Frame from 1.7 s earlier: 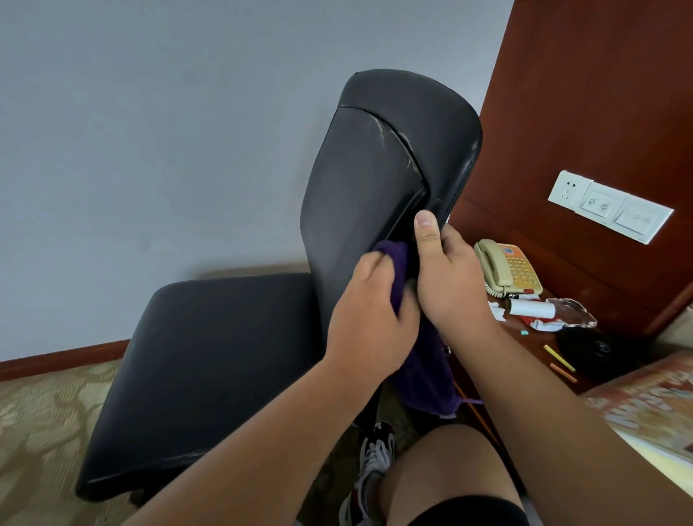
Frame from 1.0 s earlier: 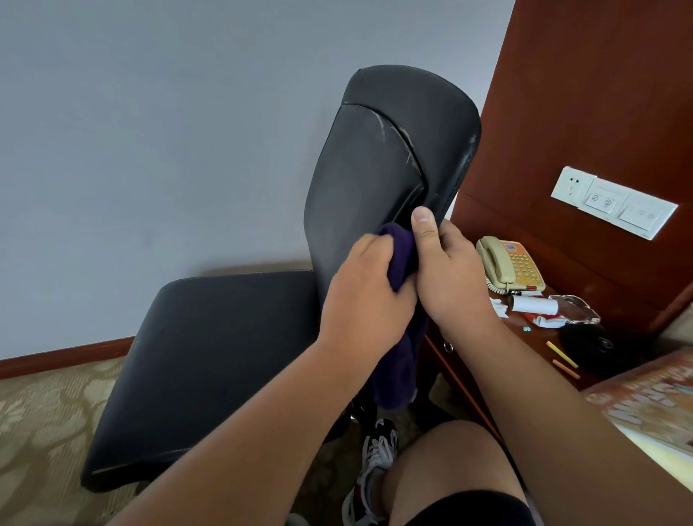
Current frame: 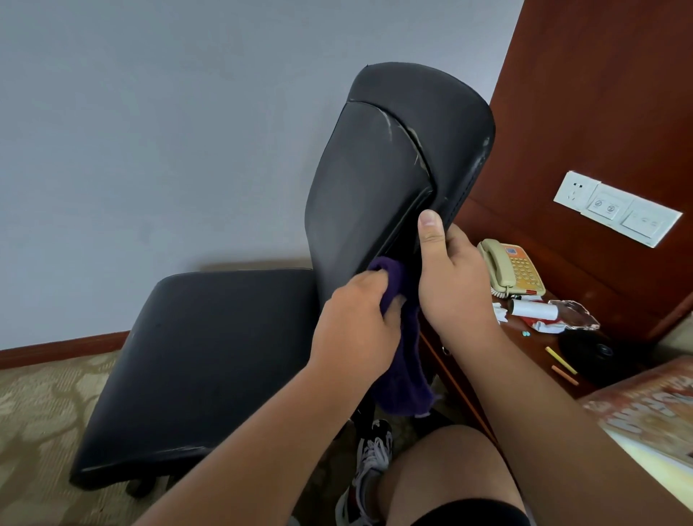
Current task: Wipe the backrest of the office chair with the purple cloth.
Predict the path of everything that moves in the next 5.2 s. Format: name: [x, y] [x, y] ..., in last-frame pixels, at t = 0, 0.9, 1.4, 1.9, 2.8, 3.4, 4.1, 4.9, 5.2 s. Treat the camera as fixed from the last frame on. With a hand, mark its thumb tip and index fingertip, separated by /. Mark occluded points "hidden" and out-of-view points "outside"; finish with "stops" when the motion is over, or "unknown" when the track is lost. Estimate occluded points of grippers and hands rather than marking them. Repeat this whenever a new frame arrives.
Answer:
purple cloth: [404, 342] [387, 356] [378, 361] [401, 333] [367, 394] [389, 365] [380, 360] [355, 370] [361, 334]
black leather office chair: [344, 245] [345, 248] [347, 246] [333, 232] [339, 252] [336, 252] stops
left hand: [398, 293]/[388, 310] [390, 290]/[389, 303] [373, 337]/[372, 349] [406, 245]/[404, 257] [357, 377]/[354, 392] [377, 339]/[390, 345] [374, 350]/[380, 362] [345, 350]/[347, 362] [359, 335]/[361, 351]
right hand: [432, 212]/[420, 247] [434, 214]/[415, 239] [435, 214]/[418, 237] [435, 209]/[416, 242] [433, 211]/[419, 244] [431, 217]/[421, 250] [395, 290]/[409, 289] [393, 293]/[395, 281] [393, 293]/[394, 280]

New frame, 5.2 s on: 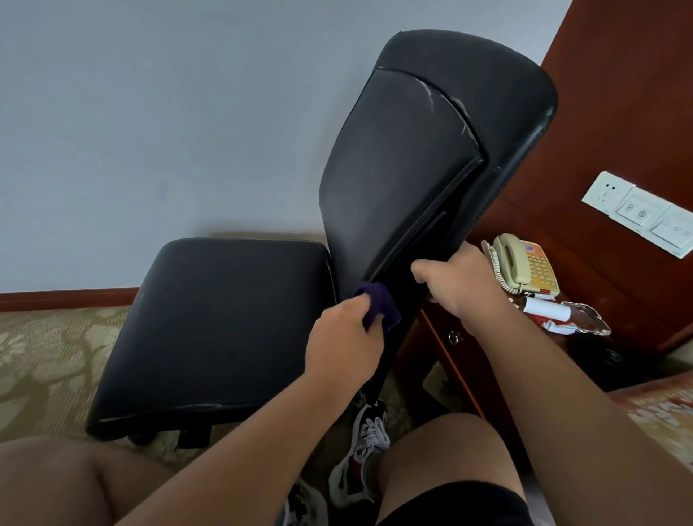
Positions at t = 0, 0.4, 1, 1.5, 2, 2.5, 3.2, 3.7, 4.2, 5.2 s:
purple cloth: [381, 309] [370, 347] [382, 351] [387, 338] [379, 357] [367, 356] [387, 328] [370, 344] [358, 348] [364, 332]
left hand: [378, 310]/[380, 326] [362, 328]/[360, 344] [370, 319]/[369, 333] [393, 281]/[373, 291] [382, 322]/[370, 332] [362, 332]/[353, 342] [388, 282]/[377, 300] [378, 278]/[379, 287] [367, 301]/[353, 302] [368, 295]/[358, 293]

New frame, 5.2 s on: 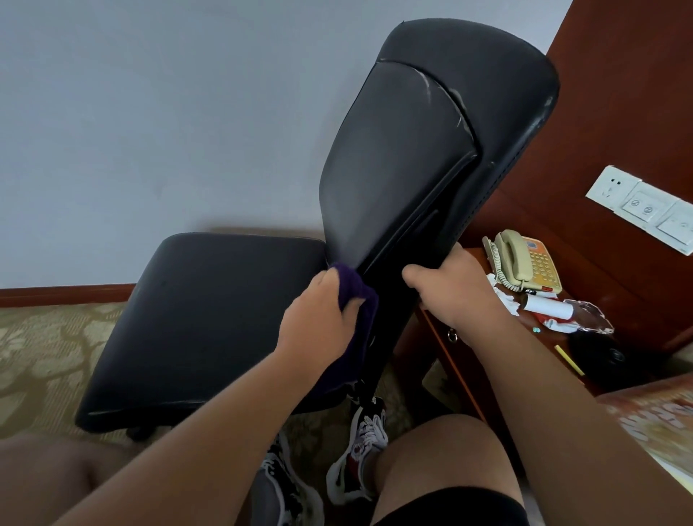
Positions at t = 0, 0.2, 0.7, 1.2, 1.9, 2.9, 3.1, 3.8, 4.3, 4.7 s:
purple cloth: [357, 331] [340, 361] [371, 300] [354, 346] [375, 373] [381, 353] [375, 379] [395, 328] [378, 381] [439, 252]
black leather office chair: [360, 221] [359, 221] [360, 219] [362, 223] [366, 224] [360, 224] [360, 222] [359, 221] [358, 220] [353, 207]
left hand: [362, 292]/[351, 290] [340, 334]/[333, 333] [372, 273]/[356, 276] [356, 310]/[341, 304] [371, 343]/[364, 345] [367, 349]/[372, 353] [368, 362]/[368, 369] [384, 328]/[388, 335] [384, 326]/[389, 332] [477, 173]/[450, 178]
right hand: [407, 269]/[417, 253] [407, 269]/[416, 253] [406, 264]/[418, 249] [411, 266]/[417, 251] [409, 266]/[415, 251] [406, 299]/[409, 267] [409, 295]/[410, 274] [412, 299]/[407, 283] [422, 297]/[412, 293] [418, 303]/[406, 297]

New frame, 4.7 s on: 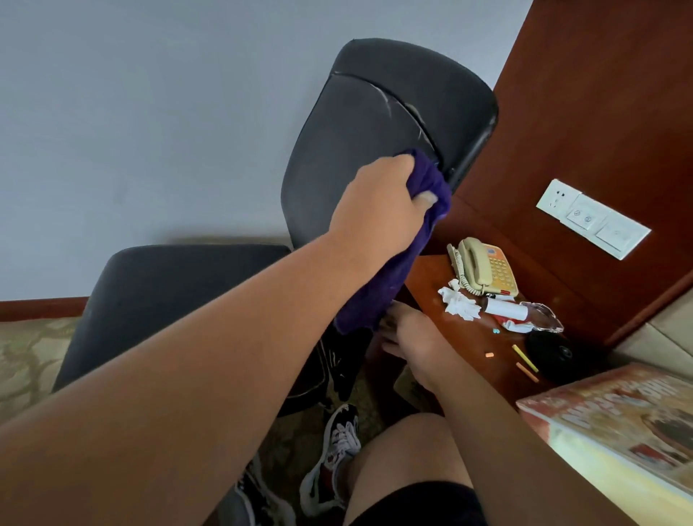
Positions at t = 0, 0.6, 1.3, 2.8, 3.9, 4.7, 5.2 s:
purple cloth: [398, 260] [365, 291] [388, 228] [380, 265] [396, 236] [369, 289] [379, 235]
black leather office chair: [319, 217] [327, 220] [330, 208] [324, 207] [322, 205] stops
left hand: [430, 187]/[405, 192] [373, 301]/[374, 302] [370, 225]/[375, 178] [375, 212]/[385, 174] [376, 213]/[384, 176] [373, 210]/[381, 175] [364, 217]/[382, 178]
right hand: [383, 308]/[372, 303] [382, 270]/[375, 277] [401, 236]/[410, 214] [384, 247]/[391, 239] [399, 224]/[407, 220] [374, 277]/[379, 268] [388, 220]/[391, 212]

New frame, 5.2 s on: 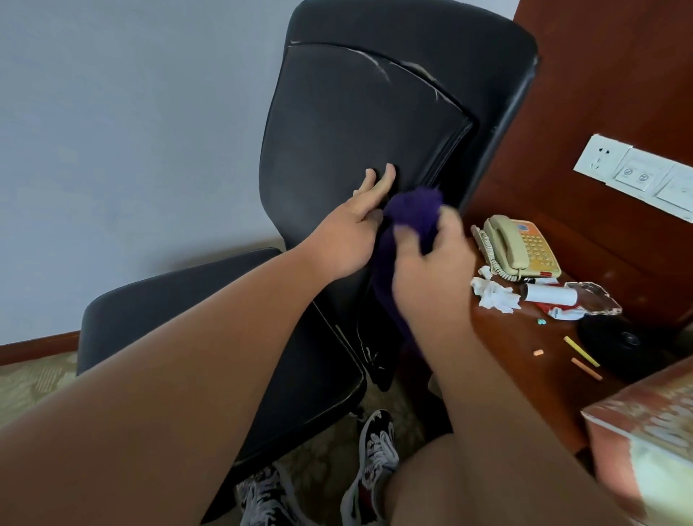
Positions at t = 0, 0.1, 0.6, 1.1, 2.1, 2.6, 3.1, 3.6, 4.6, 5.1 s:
purple cloth: [395, 244] [378, 275] [396, 288] [357, 388] [370, 342] [380, 323] [356, 360] [346, 399] [353, 383] [349, 393]
black leather office chair: [316, 214] [316, 214] [319, 216] [321, 218] [319, 223] [316, 231] [319, 239] [318, 245] stops
left hand: [373, 220]/[391, 168] [372, 221]/[392, 166] [375, 214]/[391, 165] [374, 212]/[386, 161] [376, 211]/[387, 162] [378, 217]/[379, 172] [379, 241]/[354, 209] stops
right hand: [404, 224]/[408, 213] [354, 288]/[357, 277] [401, 255]/[408, 261] [369, 306]/[367, 321] [407, 270]/[390, 287] [382, 322]/[391, 313] [376, 305]/[390, 310] [372, 352]/[379, 349] [371, 338]/[367, 345] [370, 339]/[365, 345]

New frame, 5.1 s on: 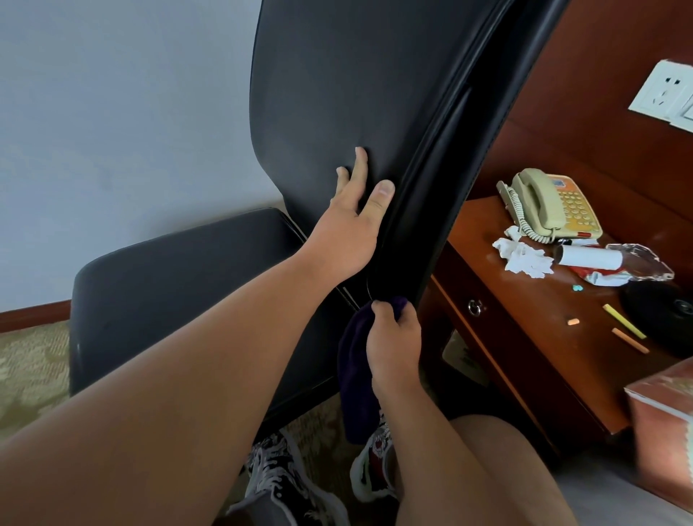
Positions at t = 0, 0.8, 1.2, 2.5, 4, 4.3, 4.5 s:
purple cloth: [355, 363] [340, 330] [373, 305] [396, 203] [388, 355] [381, 308] [370, 338]
left hand: [389, 180]/[361, 144] [390, 180]/[362, 145] [385, 180]/[361, 142] [342, 230]/[360, 165] [344, 239]/[357, 158] stops
right hand: [380, 304]/[374, 310] [354, 292]/[362, 298] [357, 301]/[370, 300] [446, 73]/[446, 111] [401, 287]/[403, 298] [400, 270]/[405, 279] [388, 304]/[387, 306]

